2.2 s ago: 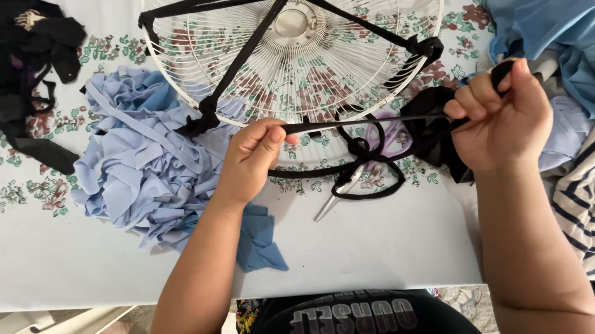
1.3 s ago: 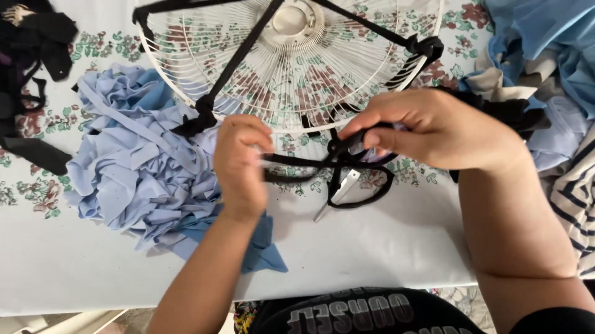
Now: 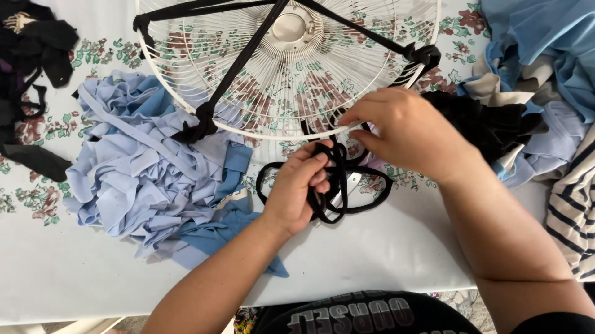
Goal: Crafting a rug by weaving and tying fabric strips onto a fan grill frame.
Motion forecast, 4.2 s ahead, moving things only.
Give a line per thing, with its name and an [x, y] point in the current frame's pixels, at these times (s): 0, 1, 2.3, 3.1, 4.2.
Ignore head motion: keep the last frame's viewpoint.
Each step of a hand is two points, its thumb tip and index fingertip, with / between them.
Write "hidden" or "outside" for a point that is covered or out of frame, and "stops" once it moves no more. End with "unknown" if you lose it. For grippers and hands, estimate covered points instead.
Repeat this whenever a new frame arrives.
long black fabric strip: [330, 181] [336, 188] [324, 182] [325, 176] [322, 145]
left hand: [326, 158]/[334, 151] [345, 175]/[352, 165] [319, 151]/[331, 149] [315, 140]/[325, 148] [315, 156]/[323, 162]
right hand: [354, 133]/[346, 118] [353, 153]/[347, 146] [349, 134]/[341, 122] [315, 134]/[309, 132] [360, 68]/[349, 71]

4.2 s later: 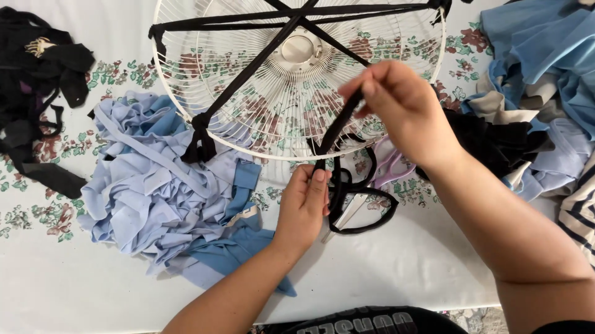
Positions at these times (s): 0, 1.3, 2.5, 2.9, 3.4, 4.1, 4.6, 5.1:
long black fabric strip: [327, 162] [337, 183] [332, 181] [331, 185] [330, 183] stops
left hand: [321, 172]/[329, 178] [331, 184]/[321, 181] [341, 188]/[330, 189] [316, 179]/[331, 181] [321, 179]/[331, 193] [324, 174]/[323, 172] [326, 174]/[329, 172] [331, 174]/[325, 168]
right hand: [364, 91]/[354, 93] [356, 204]/[356, 196] [339, 219]/[334, 211] [347, 181]/[345, 178] [346, 177]/[334, 173] [339, 174]/[330, 172] [338, 169]/[328, 164] [340, 164]/[329, 158]

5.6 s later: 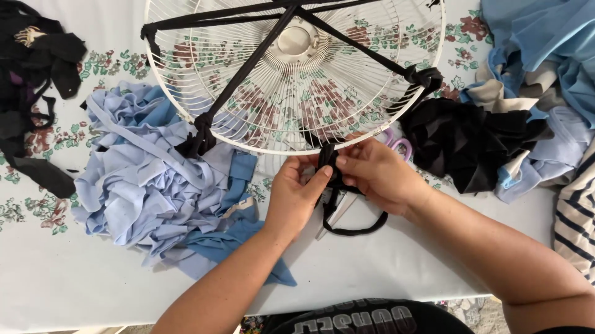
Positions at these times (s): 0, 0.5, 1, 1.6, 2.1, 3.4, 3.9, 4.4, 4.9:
white wire fan grill: [294, 41] [294, 41] [294, 41] [288, 39] [294, 39] [320, 33] [321, 40] stops
long black fabric strip: [332, 173] [334, 174] [332, 177] [341, 153] [300, 170] [331, 103] [313, 97] [334, 106] [341, 107]
left hand: [329, 168]/[326, 158] [329, 169]/[333, 161] [328, 170]/[333, 161] [343, 184]/[356, 189] [288, 189]/[315, 185] [277, 173]/[307, 174] [309, 168]/[331, 174] [348, 210]/[365, 209] [331, 195]/[315, 168]
right hand: [338, 158]/[335, 150] [344, 160]/[347, 153] [343, 168]/[344, 153] [335, 61]/[351, 61] [371, 181]/[373, 181] [376, 144]/[363, 127] [365, 155]/[352, 126] [350, 152]/[346, 142] [346, 179]/[345, 167]

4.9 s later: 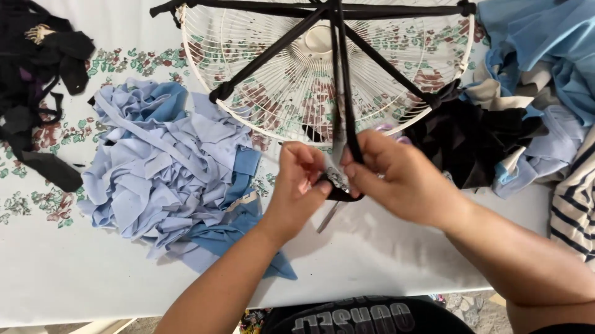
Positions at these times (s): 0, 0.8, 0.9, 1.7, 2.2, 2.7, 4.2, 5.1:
long black fabric strip: [344, 107] [326, 125] [330, 124] [322, 114] [309, 105] [313, 105] [333, 106] [333, 108]
lilac-handled scissors: [351, 186] [351, 186] [351, 186] [358, 174] [384, 176] [384, 172] [364, 191] [357, 195]
left hand: [333, 192]/[318, 165] [332, 182]/[329, 165] [334, 196]/[343, 179] [302, 190]/[329, 161] [308, 165]/[304, 118] [316, 183]/[320, 133] [334, 199]/[344, 184] [334, 202]/[346, 188]
right hand: [349, 174]/[348, 163] [339, 248]/[307, 242] [337, 243]/[312, 232] [399, 170]/[382, 151] [430, 182]/[419, 166] [415, 191]/[413, 166] [392, 228]/[378, 190] [385, 230]/[395, 205]

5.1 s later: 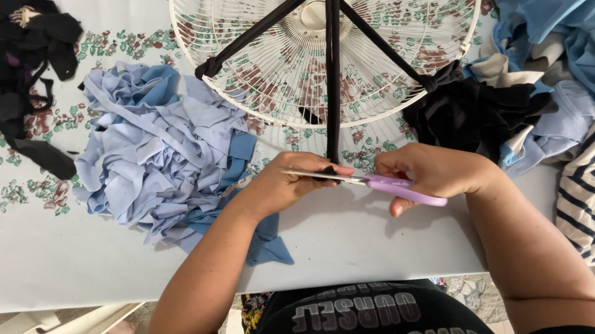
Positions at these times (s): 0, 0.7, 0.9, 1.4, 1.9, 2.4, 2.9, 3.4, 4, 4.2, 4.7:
long black fabric strip: [333, 88] [318, 87] [329, 87] [297, 79] [301, 76] [312, 76] [313, 79] [322, 85] [345, 87] [346, 87] [334, 87]
lilac-handled scissors: [358, 180] [389, 157] [363, 146] [363, 139] stops
left hand: [334, 188]/[347, 173] [307, 187]/[315, 171] [325, 197]/[335, 181] [323, 173]/[329, 158] [319, 170]/[336, 149] [335, 168]/[339, 122] [324, 168]/[333, 134] [321, 174]/[337, 152] [325, 171]/[342, 156] [301, 137]/[311, 117] [316, 146]/[327, 125]
right hand: [387, 216]/[398, 190] [423, 173]/[415, 138] [403, 166]/[395, 130] [355, 41]/[361, 52] [315, 10]/[325, 21] [327, 40]/[311, 7] [335, 142]/[337, 133] [349, 187]/[341, 183] [357, 136]/[345, 148] [360, 144]/[354, 156] [339, 150]/[332, 169]

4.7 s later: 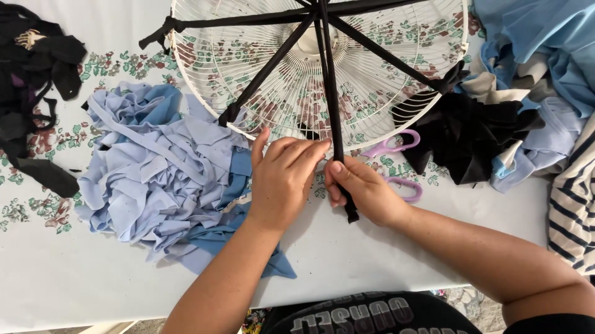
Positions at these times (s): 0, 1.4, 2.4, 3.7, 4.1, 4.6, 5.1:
long black fabric strip: [332, 102] [329, 99] [326, 93] [315, 90] [309, 92] [347, 85] [330, 93]
left hand: [316, 160]/[326, 140] [310, 158]/[320, 133] [332, 159]/[339, 144] [327, 161]/[304, 121] [318, 154]/[300, 125] [314, 148]/[316, 136] [325, 158]/[325, 153]
right hand: [338, 163]/[331, 182] [334, 174]/[344, 175] [336, 167]/[335, 160] [329, 148]/[335, 147] [331, 138]/[329, 137] [315, 124]/[312, 115] [344, 136]/[346, 127]

